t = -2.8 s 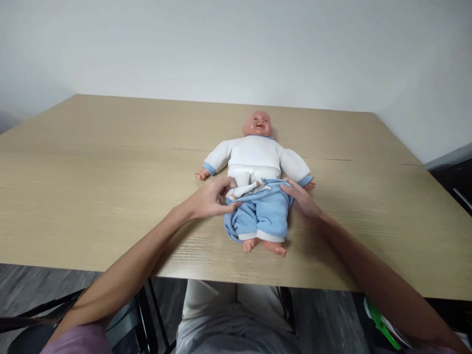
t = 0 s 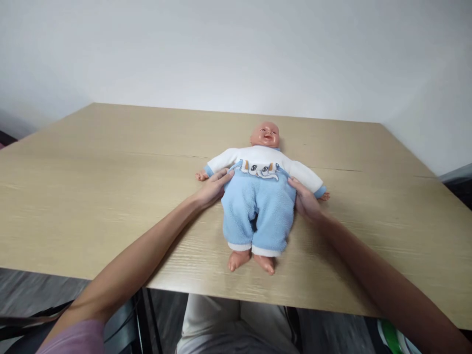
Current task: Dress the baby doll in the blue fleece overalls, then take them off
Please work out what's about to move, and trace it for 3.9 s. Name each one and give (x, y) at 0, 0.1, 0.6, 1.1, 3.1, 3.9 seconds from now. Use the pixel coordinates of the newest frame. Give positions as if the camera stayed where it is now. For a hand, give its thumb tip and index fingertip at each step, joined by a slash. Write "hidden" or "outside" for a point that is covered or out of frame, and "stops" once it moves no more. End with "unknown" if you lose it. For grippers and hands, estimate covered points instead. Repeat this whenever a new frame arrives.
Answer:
baby doll in white top: (260, 181) (261, 184) (261, 184) (260, 185) (261, 190) (261, 191)
blue fleece overalls: (259, 202) (258, 206) (259, 200) (258, 202) (261, 206) (261, 213)
left hand: (238, 173)/(238, 178) (239, 174)/(242, 177) (242, 163)/(237, 171) unknown
right hand: (285, 178)/(280, 180) (284, 179)/(279, 179) (290, 169)/(291, 178) (290, 175)/(286, 181) (292, 156)/(293, 169) (230, 165)/(225, 160)

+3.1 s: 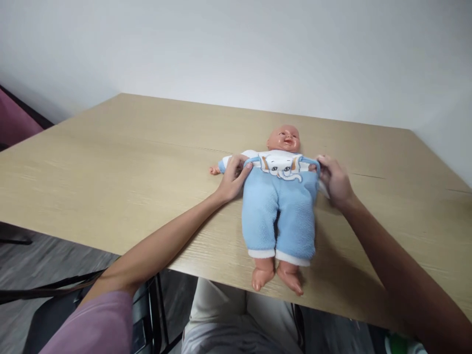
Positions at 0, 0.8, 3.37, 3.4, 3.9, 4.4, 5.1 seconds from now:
left hand: (253, 162)/(250, 167) (252, 171)/(254, 170) (260, 158)/(253, 158) (260, 158)/(253, 158) (255, 157)/(257, 157) (243, 156)/(246, 153) (248, 162)/(242, 158)
right hand: (316, 155)/(315, 169) (249, 160)/(244, 155) (272, 158)/(280, 154) (271, 158)/(280, 154) (278, 158)/(288, 155) (275, 164)/(284, 161) (330, 201)/(335, 189)

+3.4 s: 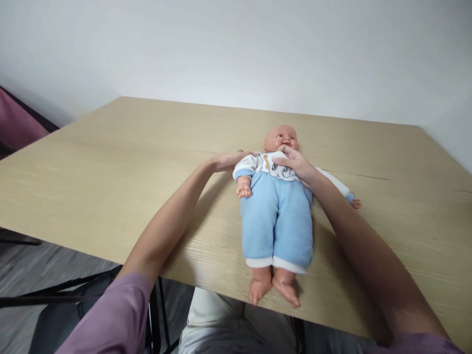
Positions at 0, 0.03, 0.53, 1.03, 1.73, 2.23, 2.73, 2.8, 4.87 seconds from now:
left hand: (258, 160)/(251, 160) (258, 160)/(251, 160) (253, 160)/(256, 160) (241, 158)/(244, 155) (246, 165)/(240, 160) (309, 173)/(305, 167) (319, 182)/(318, 179) (319, 182)/(317, 179) (291, 156)/(293, 154)
right hand: (269, 161)/(279, 157) (268, 161)/(279, 157) (276, 161)/(287, 157) (274, 167)/(284, 163) (332, 205)/(338, 191) (338, 195)/(350, 182) (307, 173)/(312, 165) (309, 175)/(307, 168) unknown

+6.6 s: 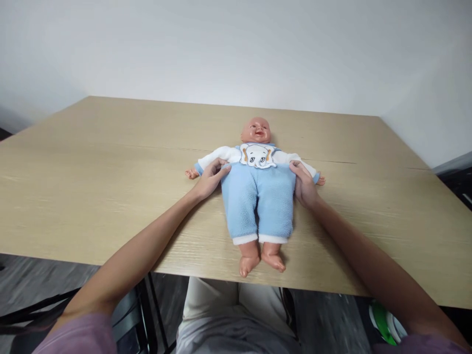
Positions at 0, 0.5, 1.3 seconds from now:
left hand: (234, 166)/(226, 170) (231, 164)/(225, 168) (237, 159)/(237, 156)
right hand: (289, 163)/(292, 168) (282, 169)/(285, 165) (300, 183)/(306, 168)

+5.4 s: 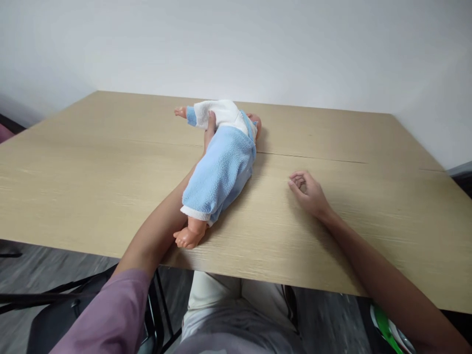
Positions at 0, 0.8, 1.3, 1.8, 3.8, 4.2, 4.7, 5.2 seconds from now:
baby doll in white top: hidden hidden (253, 165) (264, 174) outside outside outside outside
blue fleece overalls: hidden hidden (251, 186) (265, 195) outside outside outside outside
right hand: (289, 182)/(291, 180) (285, 186)/(284, 185) (289, 178)/(291, 176) (329, 156)/(305, 162) outside outside outside (230, 336)/(230, 321)

